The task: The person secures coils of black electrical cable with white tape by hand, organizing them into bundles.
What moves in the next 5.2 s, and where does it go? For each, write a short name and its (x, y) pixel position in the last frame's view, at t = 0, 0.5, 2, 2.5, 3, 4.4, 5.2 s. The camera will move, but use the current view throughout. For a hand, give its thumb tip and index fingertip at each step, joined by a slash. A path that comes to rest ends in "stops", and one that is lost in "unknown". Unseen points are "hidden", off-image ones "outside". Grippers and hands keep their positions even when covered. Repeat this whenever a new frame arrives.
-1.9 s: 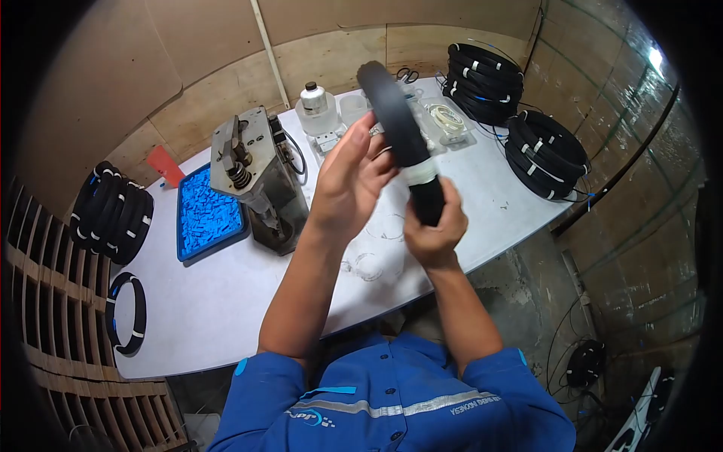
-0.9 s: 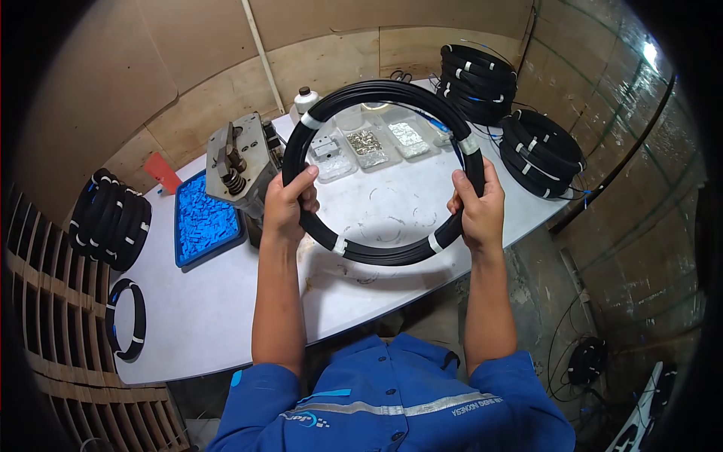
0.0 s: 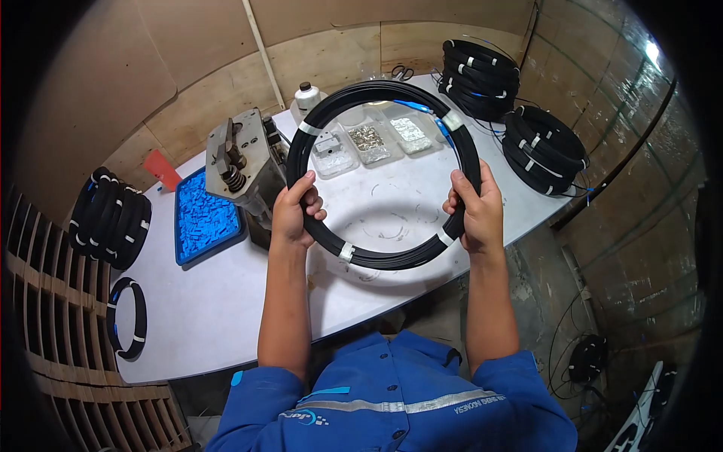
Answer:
left hand: (310, 173)/(310, 182) (317, 171)/(314, 183) (315, 155)/(318, 164) (323, 142)/(316, 160) (331, 158)/(319, 163) (321, 167)/(310, 168) (283, 150)/(315, 150)
right hand: (454, 171)/(458, 158) (452, 175)/(448, 171) (458, 186)/(455, 167) (457, 188)/(455, 167) (458, 188)/(456, 167) (466, 161)/(447, 150) (479, 182)/(464, 154)

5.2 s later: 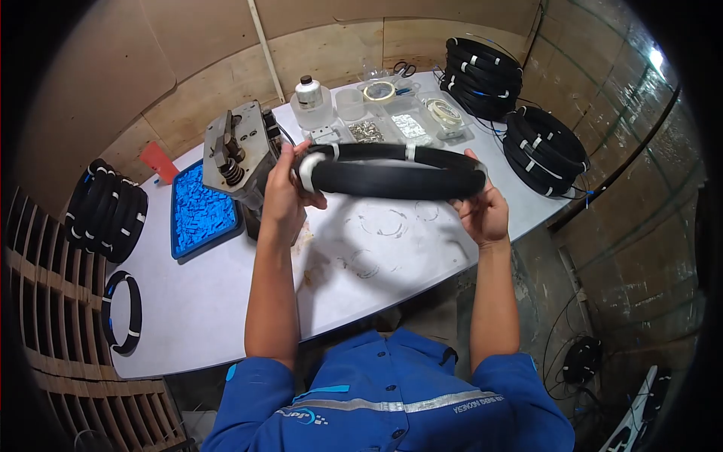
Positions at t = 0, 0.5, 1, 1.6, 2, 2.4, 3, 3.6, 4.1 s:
black cable coil with white tape: (391, 172) (404, 168) (396, 176) (391, 187) (392, 161) (393, 179) (404, 164) (402, 166) (390, 183)
left hand: (283, 143)/(315, 145) (333, 175)/(327, 200) (342, 172)/(331, 171) (311, 165)/(309, 144) (321, 179)/(320, 180) (330, 172)/(328, 178) (348, 219)/(340, 172) (354, 186)/(340, 178) (340, 187)/(326, 166)
right hand: (480, 181)/(466, 153) (494, 167)/(473, 168) (488, 169)/(474, 178) (485, 180)/(472, 155) (467, 179)/(460, 177) (468, 173)/(455, 172) (473, 176)/(469, 171) (467, 184)/(466, 178) (461, 182)/(457, 172)

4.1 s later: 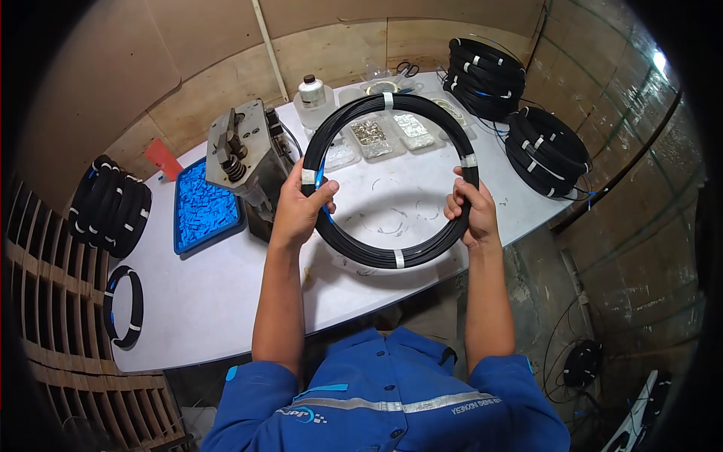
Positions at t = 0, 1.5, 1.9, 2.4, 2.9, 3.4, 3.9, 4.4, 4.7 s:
black cable coil with white tape: (390, 181) (242, 221) (128, 336) (111, 346) (102, 315) (108, 308) stops
left hand: (340, 184)/(327, 164) (231, 242)/(226, 230) (150, 351)/(126, 339) (134, 376)/(117, 374) (103, 343)/(96, 344) (109, 334)/(103, 337) stops
right hand: (460, 180)/(457, 170) (372, 179)/(364, 160) (213, 239)/(210, 211) (148, 286)/(143, 257) (116, 276)/(118, 259) stops

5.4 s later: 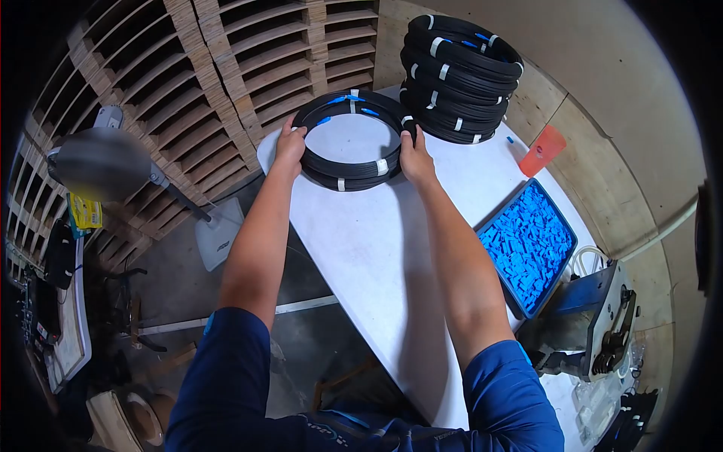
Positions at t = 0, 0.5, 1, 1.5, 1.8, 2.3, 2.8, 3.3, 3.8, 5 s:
black cable coil with white tape: (354, 133) (353, 134) (353, 134) (354, 133) (354, 133) (356, 134) (374, 147) (374, 147) hidden hidden
left hand: (305, 128)/(295, 117) (305, 128)/(294, 118) (304, 128)/(293, 117) (303, 129)/(294, 117) (304, 129)/(295, 117) (311, 131)/(303, 112) (609, 365)/(615, 359) unknown
right hand: (405, 132)/(419, 128) (404, 132)/(419, 128) (404, 133)/(419, 128) (403, 133)/(417, 125) (404, 133)/(418, 126) (409, 160)/(417, 154) (560, 426)/(560, 419) unknown

